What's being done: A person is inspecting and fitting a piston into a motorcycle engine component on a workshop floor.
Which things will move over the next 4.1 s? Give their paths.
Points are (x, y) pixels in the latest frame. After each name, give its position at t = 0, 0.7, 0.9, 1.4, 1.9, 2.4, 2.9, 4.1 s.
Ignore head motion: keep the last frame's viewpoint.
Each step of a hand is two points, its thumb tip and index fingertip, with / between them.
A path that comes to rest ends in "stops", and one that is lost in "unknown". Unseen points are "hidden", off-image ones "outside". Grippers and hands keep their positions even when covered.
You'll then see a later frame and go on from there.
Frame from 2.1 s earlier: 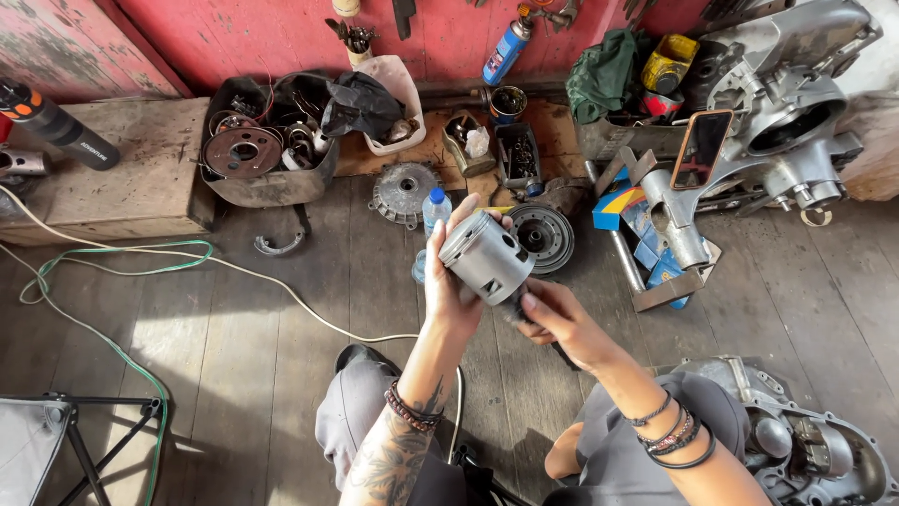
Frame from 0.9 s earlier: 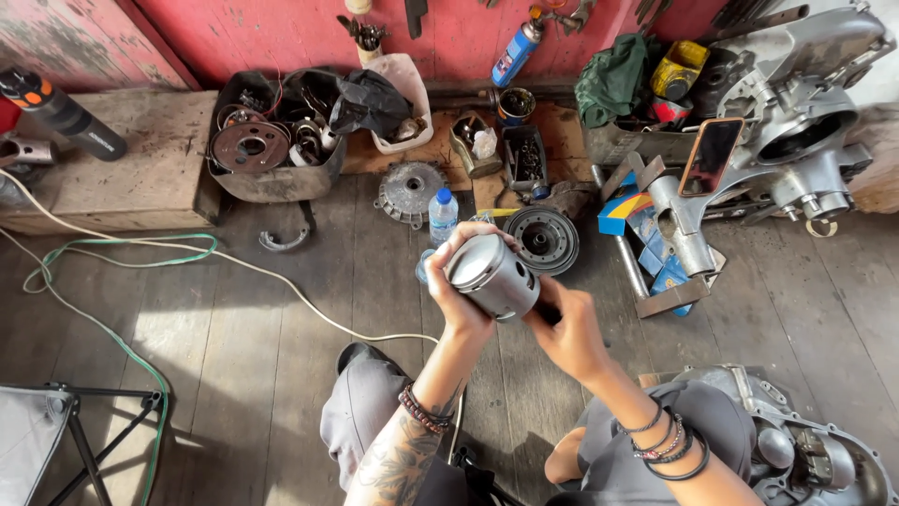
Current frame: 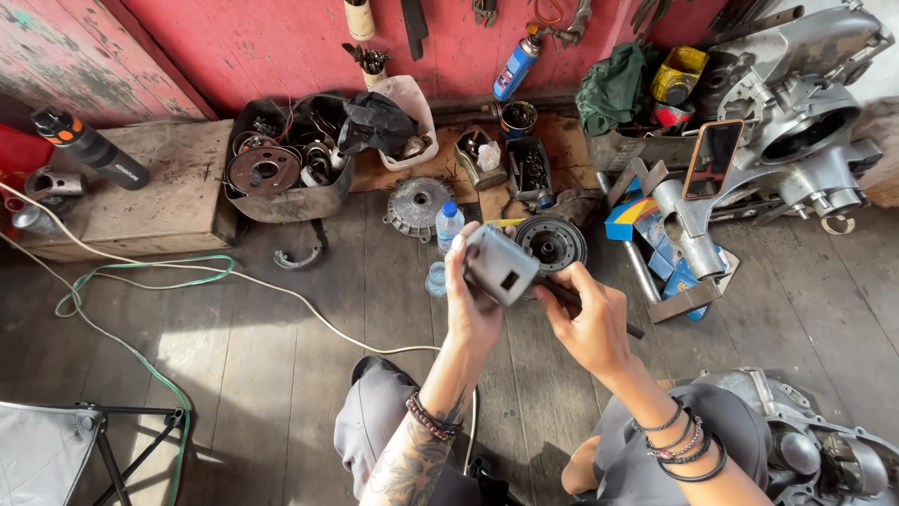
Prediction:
black-handled brush: (567, 297) (573, 292) (566, 307) (577, 302) (580, 296) (625, 282) (559, 278) (538, 310)
left hand: (459, 241)/(479, 227) (491, 238)/(468, 235) (518, 246)/(484, 217) (520, 252)/(488, 220) (509, 245)/(481, 220) (502, 240)/(479, 221) (492, 234)/(473, 243) (495, 235)/(473, 245)
right hand: (539, 286)/(549, 287) (549, 287)/(553, 284) (543, 293)/(545, 291) (547, 299)/(548, 295) (557, 288)/(557, 285) (603, 270)/(614, 270) (551, 281)/(555, 277) (529, 303)/(534, 304)

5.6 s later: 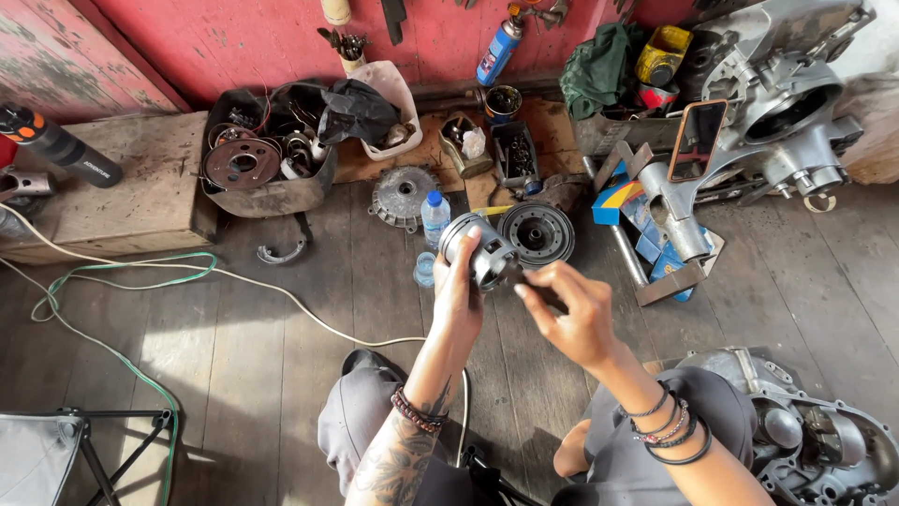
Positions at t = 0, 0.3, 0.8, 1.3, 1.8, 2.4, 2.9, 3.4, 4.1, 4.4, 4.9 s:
left hand: (475, 225)/(459, 234) (476, 225)/(459, 236) (474, 227)/(457, 239) (473, 227)/(459, 239) (475, 224)/(459, 238) (475, 225)/(460, 237) (478, 232)/(455, 236) (468, 238)/(451, 226) (470, 238)/(450, 223) (471, 241)/(453, 223) (476, 239)/(447, 206)

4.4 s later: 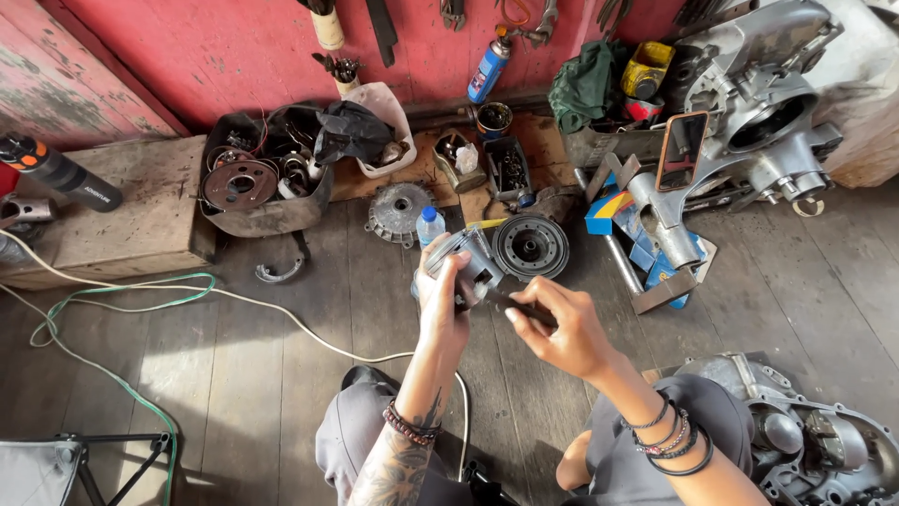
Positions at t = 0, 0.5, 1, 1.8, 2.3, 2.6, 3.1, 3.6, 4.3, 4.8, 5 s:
silver metal piston: (472, 264) (473, 264) (461, 257) (462, 259) (472, 265) (480, 269) (475, 270) (471, 265) (483, 286) (498, 292) (501, 306)
black-handled brush: (531, 309) (546, 294) (525, 311) (526, 289) (502, 354) (500, 356) (510, 361) (529, 352) (548, 290) (552, 295) (557, 306)
left hand: (462, 252)/(445, 235) (468, 250)/(439, 219) (492, 262)/(412, 207) (500, 268)/(424, 203) (501, 272)/(449, 209) (504, 277)/(463, 213) (506, 278)/(453, 211) (505, 273)/(456, 212) (444, 243)/(465, 223) (492, 255)/(502, 243) (504, 266)/(512, 261)
right hand: (513, 303)/(519, 301) (526, 291)/(530, 290) (515, 304)/(520, 304) (518, 297)/(518, 296) (499, 310)/(494, 311) (504, 304)/(498, 304) (501, 311)/(498, 312) (509, 309)/(513, 312) (530, 294)/(531, 291) (537, 306)/(541, 297) (537, 316)/(540, 304)

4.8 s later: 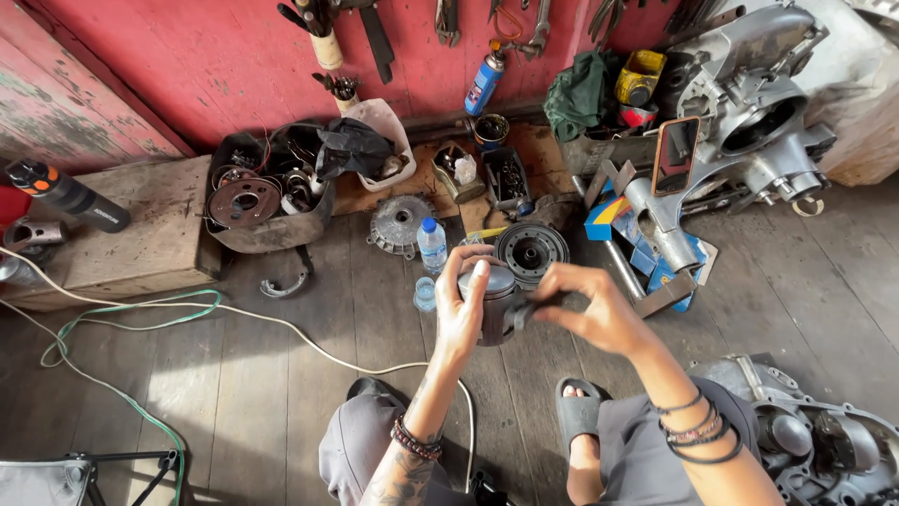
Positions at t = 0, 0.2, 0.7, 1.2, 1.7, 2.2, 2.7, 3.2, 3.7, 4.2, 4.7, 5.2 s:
silver metal piston: (492, 301) (495, 315) (498, 314) (497, 294) (509, 305) (492, 308) stops
black-handled brush: (545, 302) (551, 313) (539, 333) (555, 290) (549, 313) (556, 296) (541, 325) (557, 294) (550, 309) (542, 326) (550, 312) (560, 297)
left hand: (484, 265)/(494, 253) (496, 275)/(504, 270) (520, 294)/(503, 271) (462, 256)/(488, 249) (499, 276)/(506, 257) (488, 269)/(502, 258) (491, 269)/(494, 256) (497, 270)/(494, 251) (494, 269)/(496, 256) (492, 268)/(499, 259) (498, 272)/(503, 259) (505, 274)/(507, 260)
right hand: (531, 314)/(534, 304) (532, 323)/(534, 311) (527, 357)/(532, 341) (542, 294)/(548, 300) (528, 330)/(551, 317) (535, 315)/(561, 303) (521, 344)/(550, 324) (535, 315)/(559, 305) (530, 330)/(555, 314) (525, 345)/(552, 326) (534, 332)/(558, 315) (539, 318)/(564, 307)

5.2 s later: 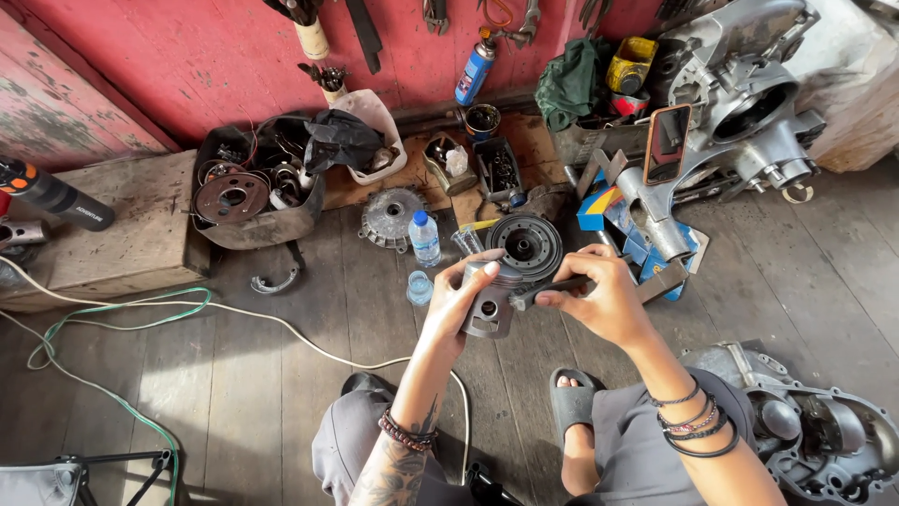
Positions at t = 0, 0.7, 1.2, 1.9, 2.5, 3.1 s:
black-handled brush: (553, 288) (546, 300) (547, 290) (552, 290) (544, 307) (543, 309)
left hand: (497, 266)/(499, 252) (492, 264)/(495, 251) (490, 265)/(495, 253) (492, 266)/(499, 254) (478, 258)/(486, 248) (471, 264)/(483, 246)
right hand: (532, 309)/(557, 298) (528, 322)/(553, 306) (530, 312)/(554, 301) (533, 309)/(560, 300) (525, 328)/(552, 310) (522, 325)/(550, 312)

